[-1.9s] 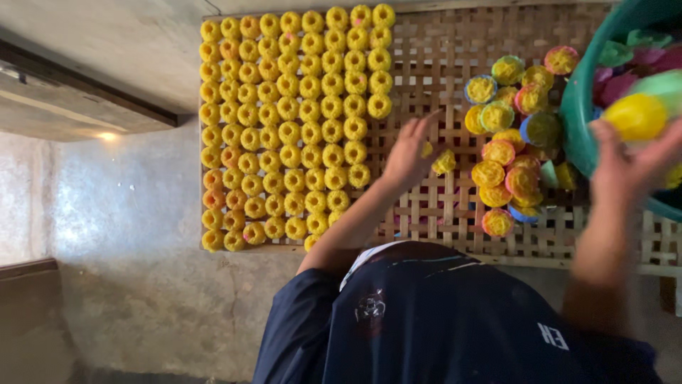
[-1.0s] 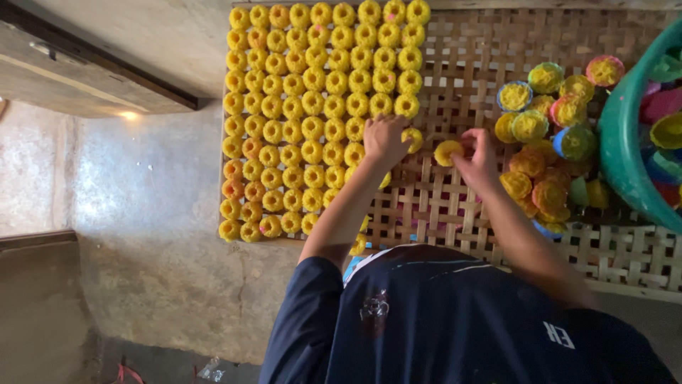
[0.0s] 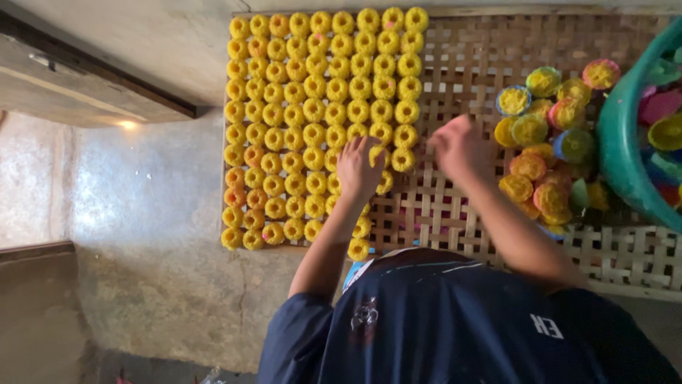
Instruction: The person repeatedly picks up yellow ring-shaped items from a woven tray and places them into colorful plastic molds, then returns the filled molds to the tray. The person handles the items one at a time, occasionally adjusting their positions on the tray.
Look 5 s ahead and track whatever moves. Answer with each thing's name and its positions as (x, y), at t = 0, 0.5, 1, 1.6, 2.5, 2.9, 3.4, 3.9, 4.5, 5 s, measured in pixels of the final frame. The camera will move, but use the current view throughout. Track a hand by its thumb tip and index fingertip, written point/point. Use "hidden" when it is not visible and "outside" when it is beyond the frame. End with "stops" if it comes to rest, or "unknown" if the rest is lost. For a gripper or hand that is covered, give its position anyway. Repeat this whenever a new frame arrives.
blue plastic mold: (514, 101) (417, 155) (428, 167) (418, 173) (407, 174) (412, 178) (388, 170) (390, 161) (487, 166) hidden
green plastic mold: (530, 129) (530, 129) (494, 129) (463, 154) (449, 196) (442, 193) (458, 154) (462, 155) hidden hidden
yellow plastic mold: (507, 131) (507, 131) (477, 128) (447, 168) (428, 187) (428, 187) (455, 139) (455, 163) (479, 160) hidden
left hand: (383, 151)/(377, 141) (405, 144)/(421, 140) (431, 182)/(435, 158) (428, 192)/(432, 175) (414, 178)/(410, 167) (417, 178)/(415, 168) (399, 169)/(391, 154) (405, 167)/(396, 151) (462, 208)/(455, 153) (419, 184)/(407, 171)
right hand: (437, 137)/(443, 135) (441, 150)/(441, 119) (503, 122)/(511, 117) (452, 157)/(458, 142) (455, 192)/(449, 185) (462, 191)/(454, 181) (453, 161)/(473, 134) (465, 165)/(486, 137) (489, 169)/(510, 137) (448, 149)/(454, 136)

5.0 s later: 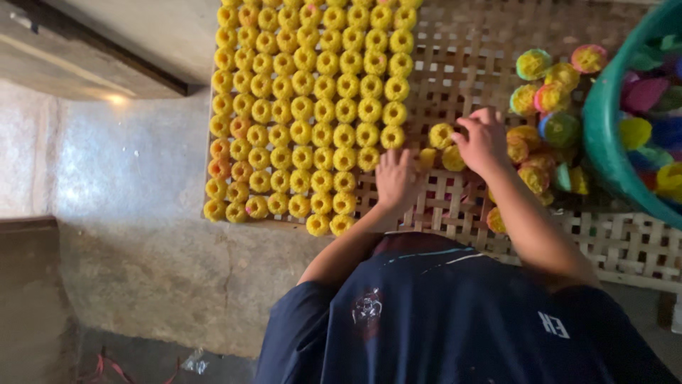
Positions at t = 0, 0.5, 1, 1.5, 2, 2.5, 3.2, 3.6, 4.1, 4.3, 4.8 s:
yellow ring-shaped cake: (425, 159) (380, 186) (390, 187) (397, 178) (402, 177) (402, 173) (339, 172) stops
yellow ring-shaped cake: (442, 135) (407, 166) (408, 160) (363, 149) stops
yellow ring-shaped cake: (454, 158) (454, 158) (454, 158) (486, 157) (435, 179) (426, 177) (359, 174) stops
yellow plastic mold: hidden hidden hidden hidden (534, 160) (534, 160) (426, 167) (422, 171) (416, 177) (407, 183) (396, 164)
left hand: (424, 170)/(414, 156) (384, 203)/(383, 173) (391, 188)/(385, 174) (394, 176)/(389, 166) (401, 177)/(396, 163) (401, 170)/(399, 162) (418, 153)/(430, 147) (412, 184)/(416, 152) (405, 189)/(417, 167) (410, 195)/(414, 173) (410, 177)/(403, 153)
right hand: (456, 135)/(463, 122) (414, 162)/(422, 148) (417, 158)/(429, 148) (482, 163)/(490, 151) (438, 180)/(446, 165) (431, 181)/(438, 171) (475, 145)/(473, 123) (477, 149)/(473, 144) (485, 167)/(485, 162) (499, 184)/(501, 172) (461, 122)/(475, 92)

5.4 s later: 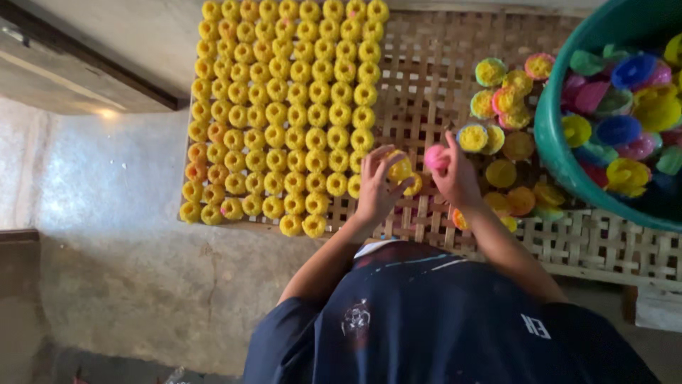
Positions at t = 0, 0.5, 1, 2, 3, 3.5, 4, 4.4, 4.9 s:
yellow plastic mold: (397, 169) (392, 167) (399, 165) (390, 136) hidden hidden hidden hidden hidden
pink plastic mold: (436, 159) (432, 174) (419, 168) (435, 156) hidden hidden hidden hidden hidden
yellow ring-shaped cake: (411, 185) (411, 185) (411, 185) (411, 185) (392, 191) (346, 199) (375, 184) (407, 177) (407, 177)
yellow ring-shaped cake: hidden hidden hidden hidden (419, 177) (411, 178) (394, 188) (429, 178) (429, 178)
yellow plastic mold: hidden hidden hidden hidden (443, 197) (443, 197) (443, 197) (430, 194) (414, 191)
left hand: (410, 185)/(401, 159) (407, 178)/(394, 153) (401, 165)/(403, 155) (400, 145)/(390, 124) (392, 195)/(386, 172) (352, 201)/(345, 188) (374, 188)/(367, 174) (385, 182)/(383, 166) (402, 176)/(421, 177)
right hand: (435, 164)/(454, 136) (443, 171)/(445, 161) (427, 170)/(424, 158) (423, 163)/(451, 124) (492, 170)/(502, 156) (415, 181)/(422, 165) (395, 188)/(405, 181) (482, 168)/(498, 142) (413, 208)/(423, 177)

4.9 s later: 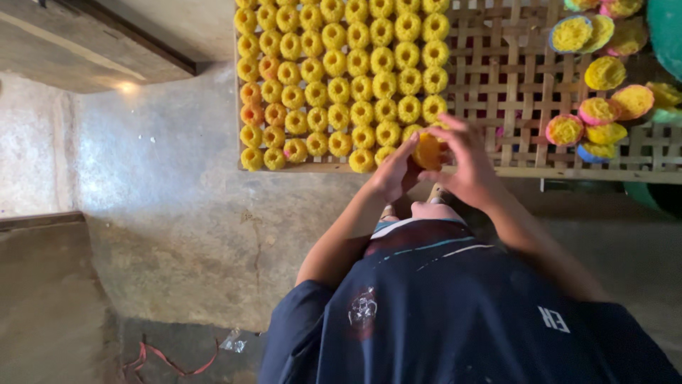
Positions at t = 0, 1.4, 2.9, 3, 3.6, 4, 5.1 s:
yellow plastic mold: (427, 150) (389, 139) (420, 150) (422, 148) (430, 151) (420, 145) (382, 139)
pink plastic mold: (564, 130) (564, 130) (428, 164) (430, 164) (434, 166) (449, 158) hidden
yellow ring-shaped cake: hidden hidden hidden hidden hidden (435, 157) (373, 161)
left hand: (414, 135)/(437, 133) (395, 139)/(394, 129) (426, 143)/(431, 138) (428, 144)/(434, 140) (435, 148)/(444, 142) (428, 142)/(429, 137) (390, 137)/(386, 125)
right hand: (427, 169)/(436, 134) (426, 165)/(434, 156) (445, 166)/(440, 153) (441, 163)/(439, 156) (442, 161)/(445, 148) (460, 151)/(450, 146) (507, 121)/(519, 112)

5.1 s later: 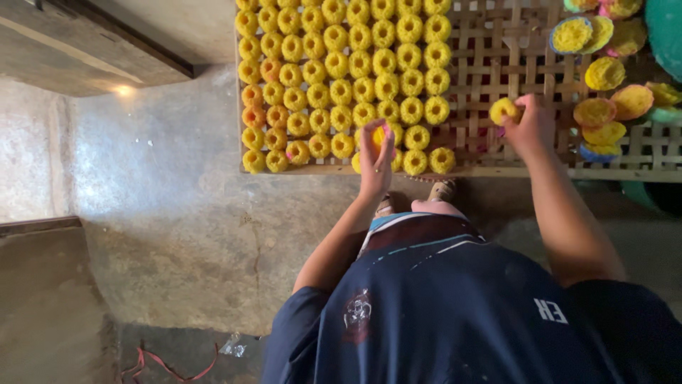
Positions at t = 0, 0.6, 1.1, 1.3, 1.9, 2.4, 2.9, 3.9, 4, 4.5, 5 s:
yellow plastic mold: (380, 137) (385, 135) (564, 68) hidden hidden hidden hidden hidden hidden hidden hidden
yellow ring-shaped cake: (505, 112) (435, 137) (369, 136) (369, 136) (369, 136) hidden hidden hidden hidden hidden hidden
blue plastic mold: (571, 35) (571, 35) (571, 35) (472, 54) (437, 64) (426, 91) (380, 71) (412, 67) (423, 71) (443, 107) outside
green plastic mold: (599, 33) (599, 33) (599, 33) (493, 51) (460, 68) (453, 91) (470, 56) (491, 85) (477, 88) stops
left hand: (389, 135)/(384, 123) (397, 134)/(393, 122) (479, 148)/(457, 86) (469, 89)/(451, 45) (439, 83)/(423, 49) (424, 112)/(410, 72) (386, 94)/(380, 69) (415, 86)/(408, 60) (428, 95)/(417, 64) (410, 118)/(387, 75) (466, 116)/(460, 74)
right hand: (506, 115)/(518, 106) (436, 139)/(442, 131) (537, 83)/(577, 42) (592, 48)/outside outside (465, 103)/(451, 97) (452, 91)/(468, 72) (485, 79)/(494, 68) (481, 78)/(478, 74) (433, 130)/(447, 107) (675, 20)/outside

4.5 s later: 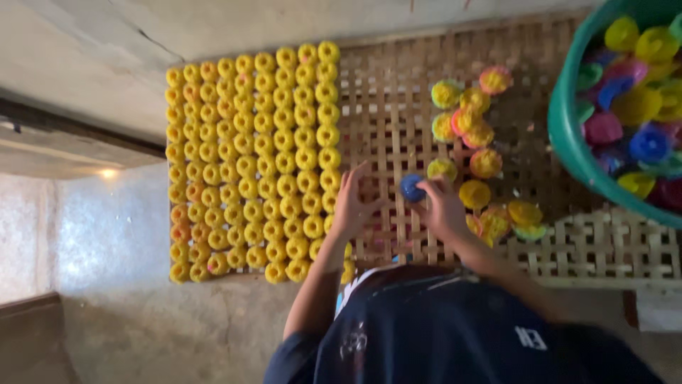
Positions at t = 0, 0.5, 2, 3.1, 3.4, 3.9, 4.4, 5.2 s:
blue plastic mold: (412, 188) (629, 88) hidden hidden hidden hidden hidden hidden
green plastic mold: (441, 171) (441, 171) (676, 92) hidden hidden hidden hidden hidden
green plastic mold: (443, 127) (443, 127) (443, 127) (426, 116) (377, 141) (386, 160) (378, 140) (385, 167)
yellow ring-shaped cake: hidden hidden hidden (629, 32) (458, 140) (425, 196) stops
pink plastic mold: hidden (461, 115) (461, 115) (461, 115) (461, 115) (461, 115) (427, 141) (420, 171)
pink plastic mold: hidden (479, 120) (479, 120) (479, 120) (478, 121) (477, 122) (472, 111) (516, 106)
left hand: (387, 192)/(365, 155) (438, 186)/(429, 151) (424, 143)/(419, 121) (424, 133)/(413, 118) (381, 159)/(377, 143) (392, 171)/(386, 140) (381, 159)/(373, 134) (371, 160)/(384, 139)
right hand: (409, 200)/(419, 181) (589, 122)/(627, 104) (642, 115)/outside (612, 48)/(634, 30) (465, 148)/(470, 129) (481, 115)/(486, 111) (456, 132)/(472, 116) (503, 125)/(524, 118)

